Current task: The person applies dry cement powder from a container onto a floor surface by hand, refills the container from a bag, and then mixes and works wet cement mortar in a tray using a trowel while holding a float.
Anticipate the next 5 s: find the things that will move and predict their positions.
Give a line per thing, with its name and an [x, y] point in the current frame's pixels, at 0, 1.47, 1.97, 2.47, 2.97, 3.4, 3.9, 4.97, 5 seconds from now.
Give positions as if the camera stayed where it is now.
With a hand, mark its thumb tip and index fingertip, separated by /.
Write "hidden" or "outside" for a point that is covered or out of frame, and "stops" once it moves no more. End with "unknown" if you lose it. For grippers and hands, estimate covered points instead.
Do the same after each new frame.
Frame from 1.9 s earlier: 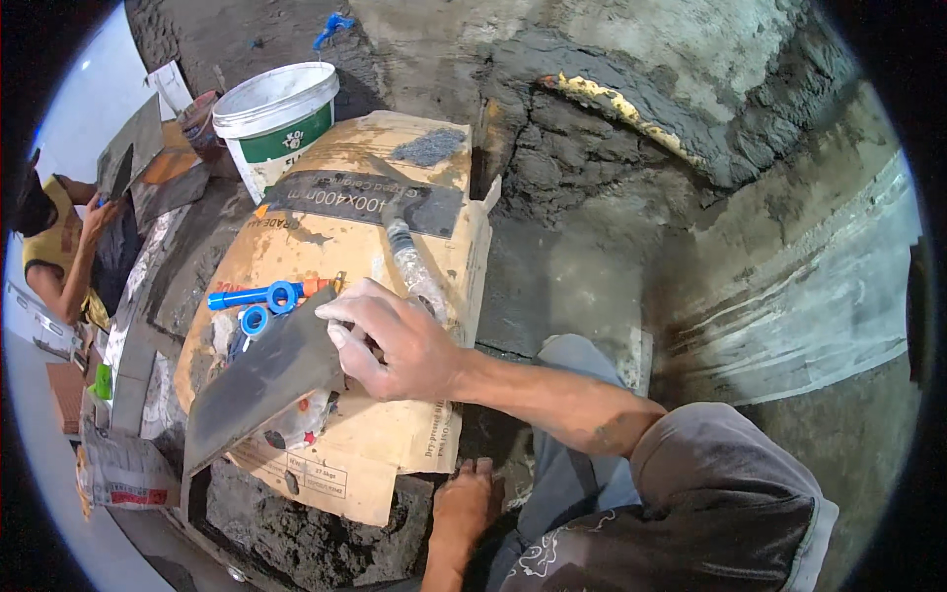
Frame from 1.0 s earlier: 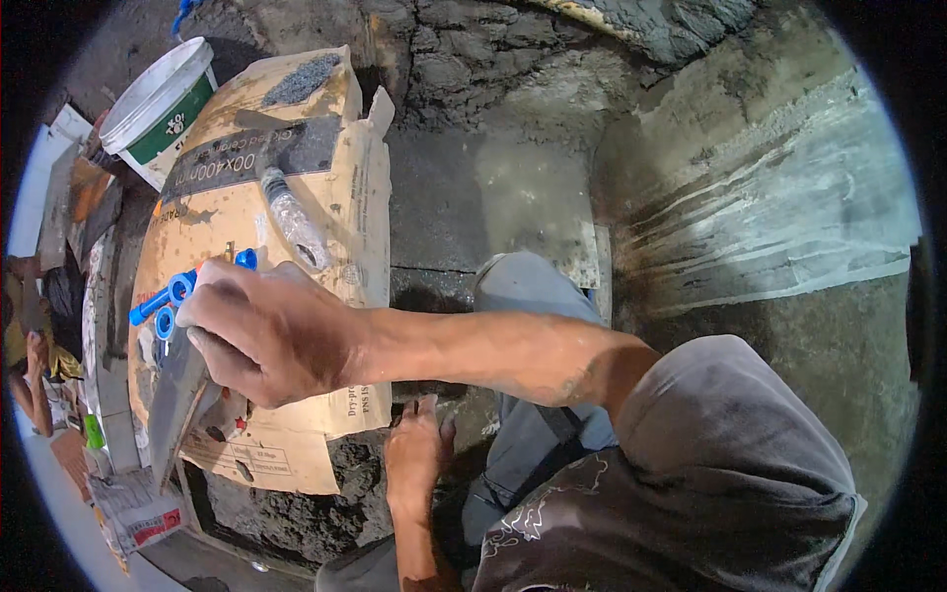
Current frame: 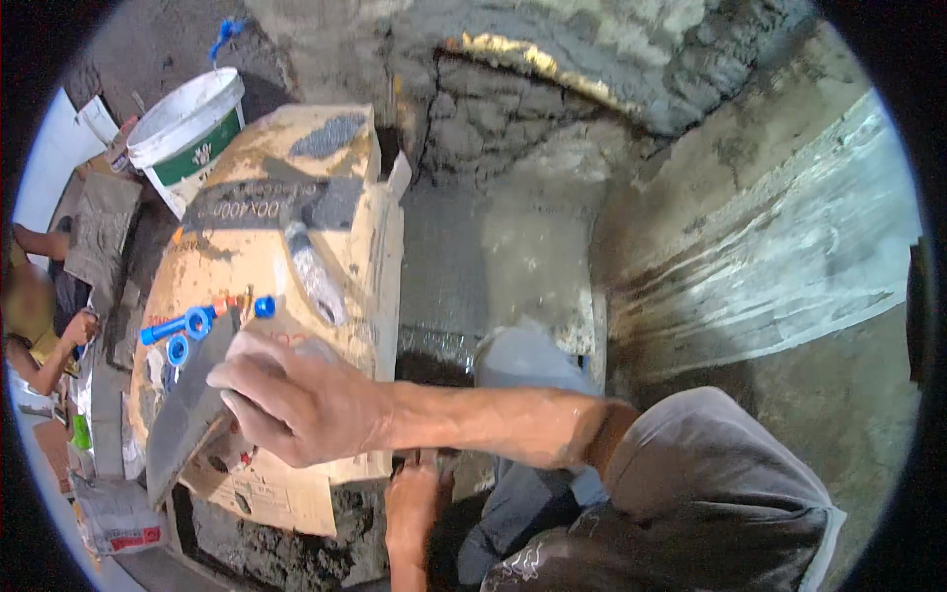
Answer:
rectangular plastering float: [188, 407] [188, 407] [188, 407] [188, 407] [188, 407] [203, 407] [127, 526] outside outside
pointed trowel with whitish handle: [297, 240] [297, 240] [297, 240] [308, 217] [295, 277] [255, 320] [208, 367] [276, 535] [271, 532]
left hand: [444, 470]/[427, 450] [487, 443]/[478, 431] [434, 547]/[449, 512] [209, 483]/[213, 466] [180, 445]/[179, 435] [187, 433]/[167, 412] [123, 580]/[112, 549] outside outside
right hand: [243, 402]/[231, 384] [400, 328]/[382, 301] [355, 221]/[352, 199] [306, 254]/[332, 220] [306, 338]/[327, 291] [288, 389]/[286, 316] [221, 444]/[214, 379] [313, 543]/[303, 530] [303, 538]/[293, 526]

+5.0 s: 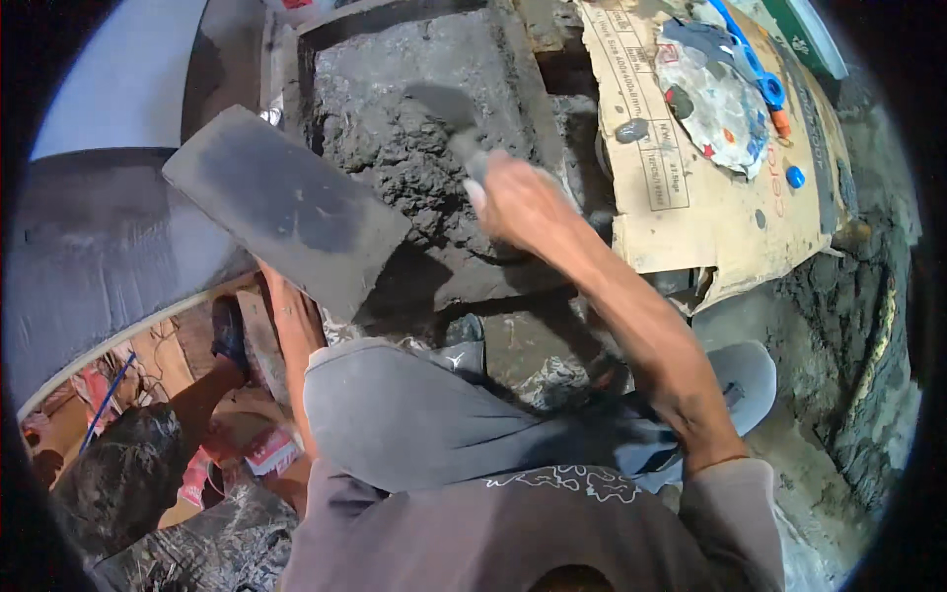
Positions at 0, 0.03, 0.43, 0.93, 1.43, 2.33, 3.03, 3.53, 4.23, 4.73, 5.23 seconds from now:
rectangular plastering float: [286, 207] [289, 205] [253, 119] [324, 47] [322, 32] [352, 12] [311, 75] [231, 98] [276, 57] [325, 21] [313, 21]
pointed trowel with whitish handle: [468, 148] [463, 139] [527, 209] [457, 187] [465, 196] [491, 175] [483, 290] [444, 194] [467, 183] [479, 217] [481, 192]
left hand: [275, 196]/[269, 187] [281, 193]/[275, 185] [222, 102]/[219, 93] [261, 4]/[264, 7] outside outside [211, 35]/[235, 17] [184, 68]/[209, 45] [222, 36]/[250, 16] outside [270, 5]/outside
right hand: [481, 203]/[489, 184] [477, 187]/[483, 168] [528, 240]/[545, 223] [455, 180]/[481, 181] [457, 205]/[481, 196] [473, 190]/[492, 189] [469, 294]/[485, 313] [443, 201]/[459, 220] [469, 209]/[478, 208] [486, 244]/[494, 231] [493, 227]/[500, 216]

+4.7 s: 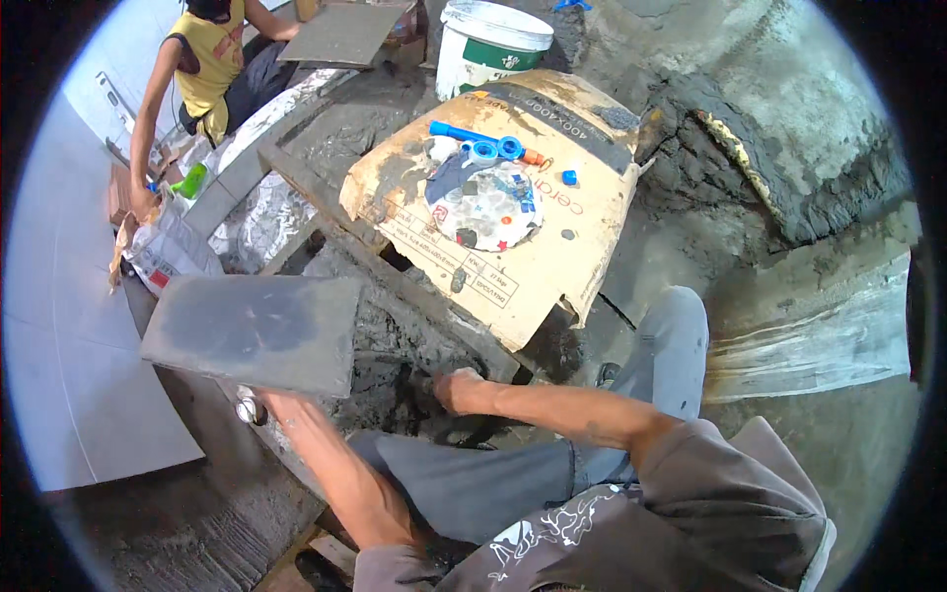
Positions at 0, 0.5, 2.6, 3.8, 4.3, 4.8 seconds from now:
pointed trowel with whitish handle: [429, 385] [420, 370] [388, 369] [458, 432] [393, 444] [394, 387]
right hand: [447, 397]/[445, 385] [441, 385]/[439, 376] [380, 380]/[398, 355] [452, 443]/[450, 423] [389, 453]/[399, 438] [373, 381]/[386, 389]

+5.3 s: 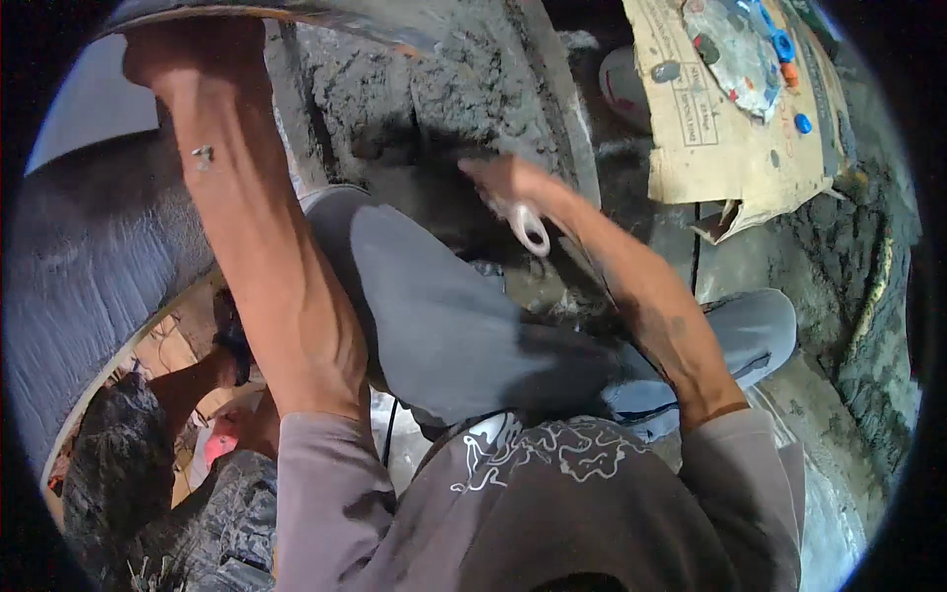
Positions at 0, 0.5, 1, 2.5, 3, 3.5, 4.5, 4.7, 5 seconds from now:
rectangular plastering float: hidden hidden outside outside outside [490, 5] [501, 40] [535, 64] [527, 79]
pointed trowel with whitish handle: [481, 175] [506, 169] [502, 162] [536, 196] stops
right hand: [470, 157]/[486, 173] [494, 165]/[515, 176] [476, 170]/[488, 173] [785, 157]/[771, 144] [612, 133]/[568, 127] [594, 130]/[573, 138] [545, 198]/[554, 187] [560, 208]/[565, 192] [566, 216]/[562, 199]

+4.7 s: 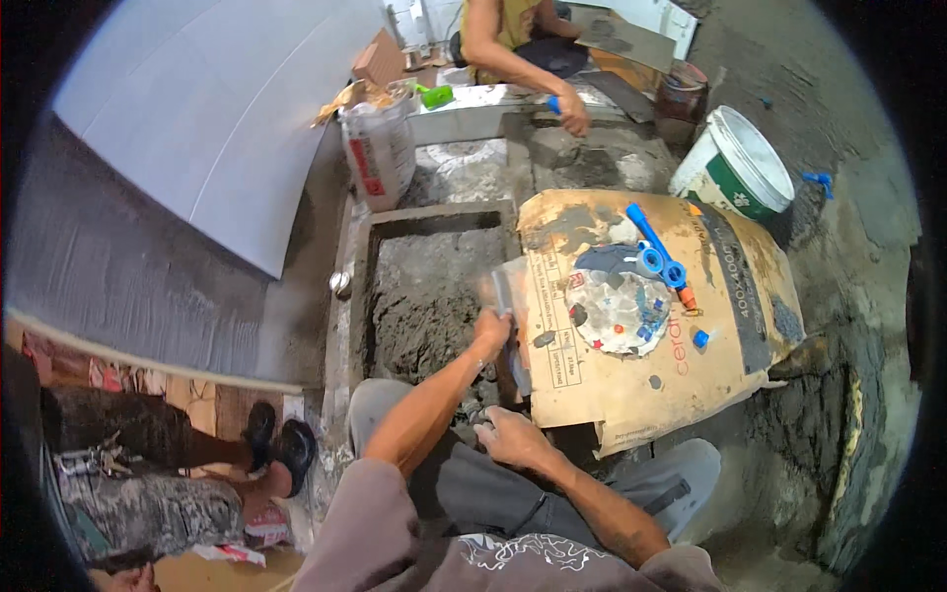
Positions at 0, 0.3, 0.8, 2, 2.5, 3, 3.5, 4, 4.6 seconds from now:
rectangular plastering float: [512, 329] [508, 339] [507, 352] stops
pink plastic dipper: hidden hidden [208, 570] hidden [213, 509] [191, 540] [239, 489] [412, 328] [443, 305]
left hand: [513, 309]/[505, 314] [516, 329]/[507, 323] [444, 357]/[433, 345] [204, 475]/[201, 480] [200, 515]/[198, 520] [176, 557]/[181, 558] [220, 505]/[219, 508] [423, 330]/[423, 320] [409, 244]/[410, 239]
right hand: [481, 425]/[494, 418] [485, 431]/[491, 423] [508, 436]/[508, 428] [467, 463]/[476, 452] [495, 463]/[490, 449] [531, 462]/[525, 449] [523, 467]/[512, 453] [469, 292]/[461, 296] [464, 274]/[468, 270]

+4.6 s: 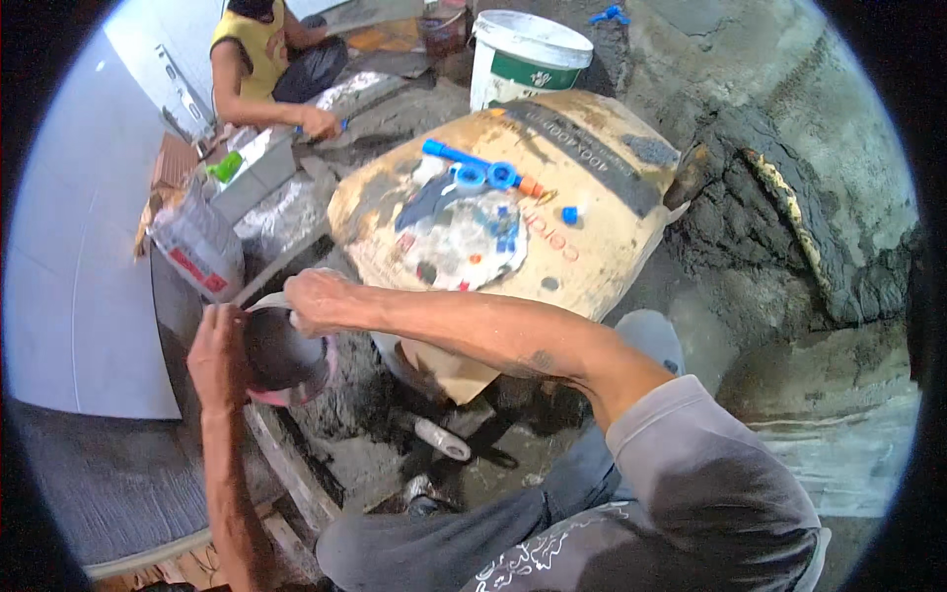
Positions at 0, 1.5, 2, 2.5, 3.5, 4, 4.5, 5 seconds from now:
pointed trowel with whitish handle: [419, 426] [419, 426] [419, 426] [419, 426] [405, 429] [357, 393] [369, 405] [375, 399]
pink plastic dipper: [287, 352] [524, 35] [526, 1] [464, 54] [261, 382] [267, 387] [266, 373] [268, 379]
left hand: [236, 315]/[234, 310] [401, 521]/[374, 503] [408, 499]/[385, 481] [207, 283]/[211, 283] [250, 364]/[231, 358] [268, 358]/[237, 342] [262, 349]/[234, 334] [268, 359]/[237, 337]
right hand: [305, 310]/[309, 303] [530, 39]/[540, 32] [538, 5]/outside unknown

